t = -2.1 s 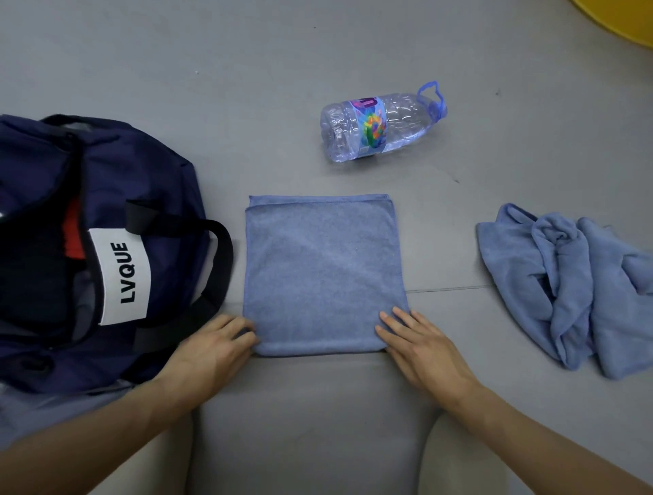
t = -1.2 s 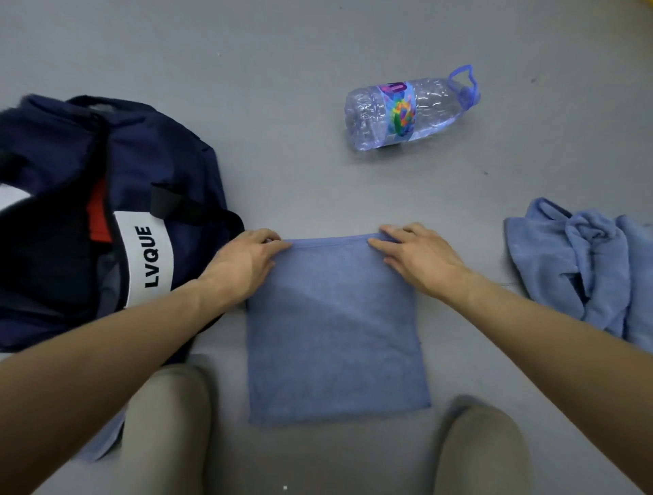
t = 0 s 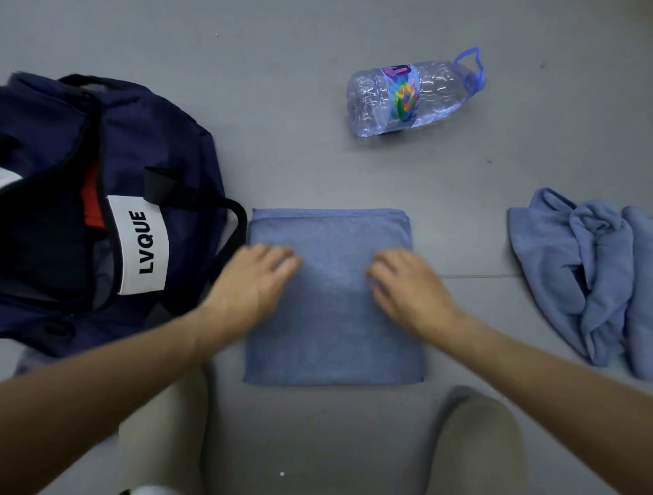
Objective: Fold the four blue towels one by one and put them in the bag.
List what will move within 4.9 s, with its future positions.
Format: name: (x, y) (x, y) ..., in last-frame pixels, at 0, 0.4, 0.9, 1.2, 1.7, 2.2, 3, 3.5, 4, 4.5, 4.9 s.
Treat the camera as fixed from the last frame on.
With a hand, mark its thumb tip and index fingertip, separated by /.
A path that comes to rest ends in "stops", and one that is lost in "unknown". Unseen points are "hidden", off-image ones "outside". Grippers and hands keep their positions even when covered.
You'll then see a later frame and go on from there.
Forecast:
blue towel: (333, 297) (347, 282) (351, 275) (349, 276) (348, 277) (346, 267) (339, 272) (339, 265) (331, 273) (331, 265) (331, 265)
left hand: (272, 276)/(289, 258) (294, 354)/(306, 302) (276, 349)/(279, 335) (276, 340)/(276, 336) (283, 235)/(284, 234) (307, 312)/(302, 288) (298, 362)/(309, 342) (301, 346)/(309, 329) (310, 315)/(308, 312) (313, 287)/(312, 267) (319, 335)/(326, 286)
right hand: (378, 281)/(376, 271) (368, 362)/(371, 311) (401, 358)/(385, 345) (406, 346)/(399, 345) (412, 249)/(410, 250) (386, 292)/(382, 267) (365, 355)/(347, 331) (360, 334)/(366, 333) (357, 332)/(353, 318) (360, 330)/(351, 286) (359, 328)/(348, 281)

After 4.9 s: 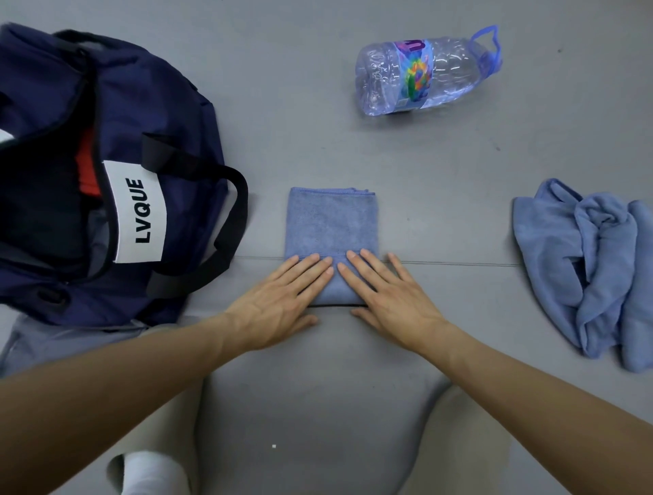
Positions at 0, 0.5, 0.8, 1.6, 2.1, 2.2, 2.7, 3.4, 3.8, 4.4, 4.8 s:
blue towel: (331, 246) (331, 246) (330, 255) (327, 269) (329, 267) (329, 268) (329, 267) (325, 263) (323, 262) (319, 267) (302, 263)
left hand: (316, 315)/(324, 267) (311, 301)/(320, 257) (305, 301)/(318, 279) (310, 271)/(306, 263) (316, 304)/(322, 260) (315, 307)/(321, 257) (303, 300)/(319, 254) (309, 268)/(306, 250) (312, 247)/(288, 232) (302, 247)/(285, 232) (310, 233)/(304, 236)
right hand: (356, 311)/(347, 263) (354, 298)/(347, 265) (350, 313)/(349, 279) (344, 311)/(341, 267) (350, 308)/(342, 258) (350, 308)/(343, 258) (349, 307)/(342, 257) (344, 275)/(337, 250) (338, 273)/(330, 233) (337, 292)/(331, 253) (314, 290)/(309, 242)

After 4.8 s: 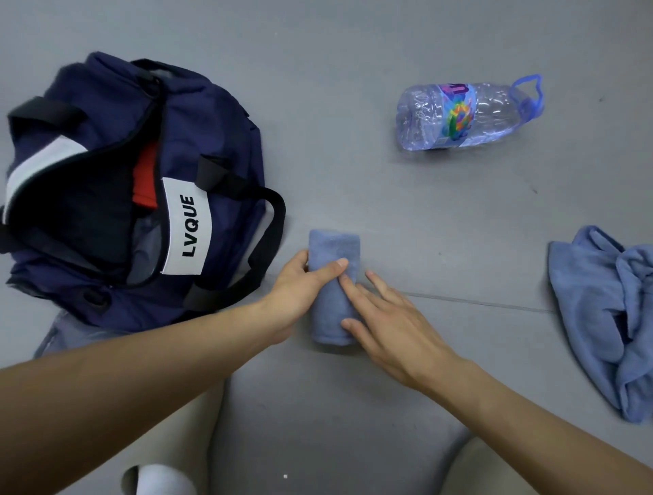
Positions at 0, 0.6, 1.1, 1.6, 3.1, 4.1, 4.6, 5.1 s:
blue towel: (334, 288) (164, 196) (122, 223) (139, 207) hidden hidden hidden hidden
blue towel: (584, 296) (584, 296) (584, 296) (584, 296) (584, 296) (584, 296) (590, 272) (457, 257)
left hand: (344, 259)/(336, 260) (152, 146)/(161, 158) (124, 197)/(109, 198) (138, 191)/(127, 185) (168, 161)/(177, 142) (467, 300)/(467, 247) (503, 342)/(501, 301) (447, 260)/(464, 227)
right hand: (345, 317)/(342, 267) (165, 240)/(115, 154) (123, 221)/(136, 210) (174, 213)/(171, 176) (144, 232)/(137, 161) (542, 326)/(570, 290) (595, 311)/(592, 302) (500, 261)/(493, 252)

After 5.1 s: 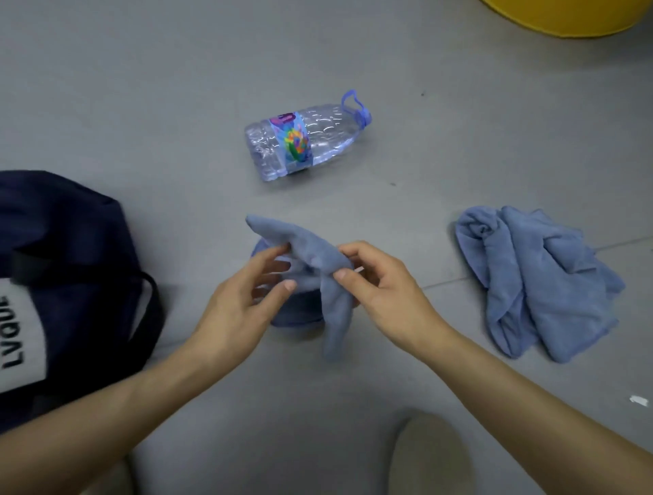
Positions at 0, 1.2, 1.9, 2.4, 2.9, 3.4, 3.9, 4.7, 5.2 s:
blue towel: (306, 276) (273, 292) (270, 298) (276, 288) (273, 295) (278, 316) (241, 295) hidden (250, 332)
left hand: (291, 283)/(296, 248) (201, 343)/(204, 314) (194, 392)/(210, 357) (174, 355)/(171, 355) (193, 387)/(187, 384) (193, 408)/(189, 408) outside unknown
right hand: (337, 269)/(326, 263) (318, 299)/(306, 281) (336, 375)/(320, 358) (336, 332)/(331, 329) (347, 349)/(346, 348) (339, 374)/(344, 381) (361, 176)/(351, 185) unknown

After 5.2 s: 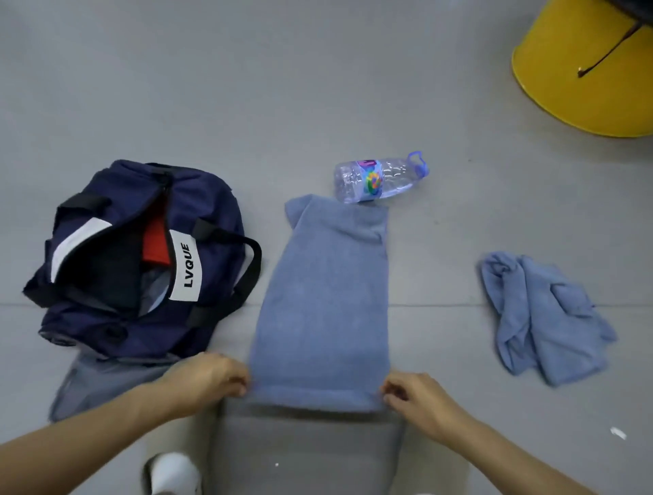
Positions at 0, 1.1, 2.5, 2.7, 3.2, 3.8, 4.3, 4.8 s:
blue towel: (326, 304) (329, 259) (333, 215) (334, 199) (345, 184) (338, 171) (328, 297) (333, 287)
left hand: (241, 393)/(241, 388) (291, 298)/(297, 281) (253, 186)/(266, 180) (256, 163)/(268, 148) (251, 142)/(263, 140) (252, 138)/(258, 137) (262, 341)/(261, 340) (283, 297)/(275, 302)
right hand: (387, 404)/(377, 403) (354, 318)/(353, 292) (408, 227)/(401, 216) (425, 190)/(415, 185) (457, 154)/(445, 150) (445, 142)/(434, 143) (394, 351)/(390, 351) (384, 311)/(381, 316)

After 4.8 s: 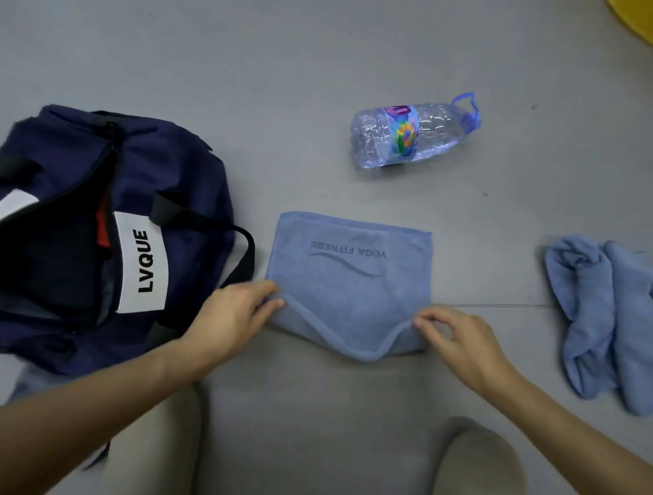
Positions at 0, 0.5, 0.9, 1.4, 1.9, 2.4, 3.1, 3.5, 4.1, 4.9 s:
blue towel: (350, 284) (353, 252) (343, 261) (343, 269) (352, 254) (349, 259) (343, 266) (342, 265) (336, 284) (335, 285)
left hand: (282, 297)/(271, 302) (288, 210)/(290, 193) (324, 275)/(325, 242) (316, 341)/(341, 311) (323, 330)/(331, 301) (326, 302)/(304, 310) (309, 293)/(326, 281) (309, 328)/(325, 288) (321, 299)/(323, 279) (311, 325)/(326, 277)
right hand: (419, 316)/(414, 322) (421, 232)/(425, 216) (384, 291)/(390, 262) (363, 360)/(352, 323) (351, 311)/(352, 309) (367, 317)/(366, 310) (356, 344)/(351, 293) (364, 319)/(348, 288) (360, 308)/(354, 267) (360, 320)/(348, 282)

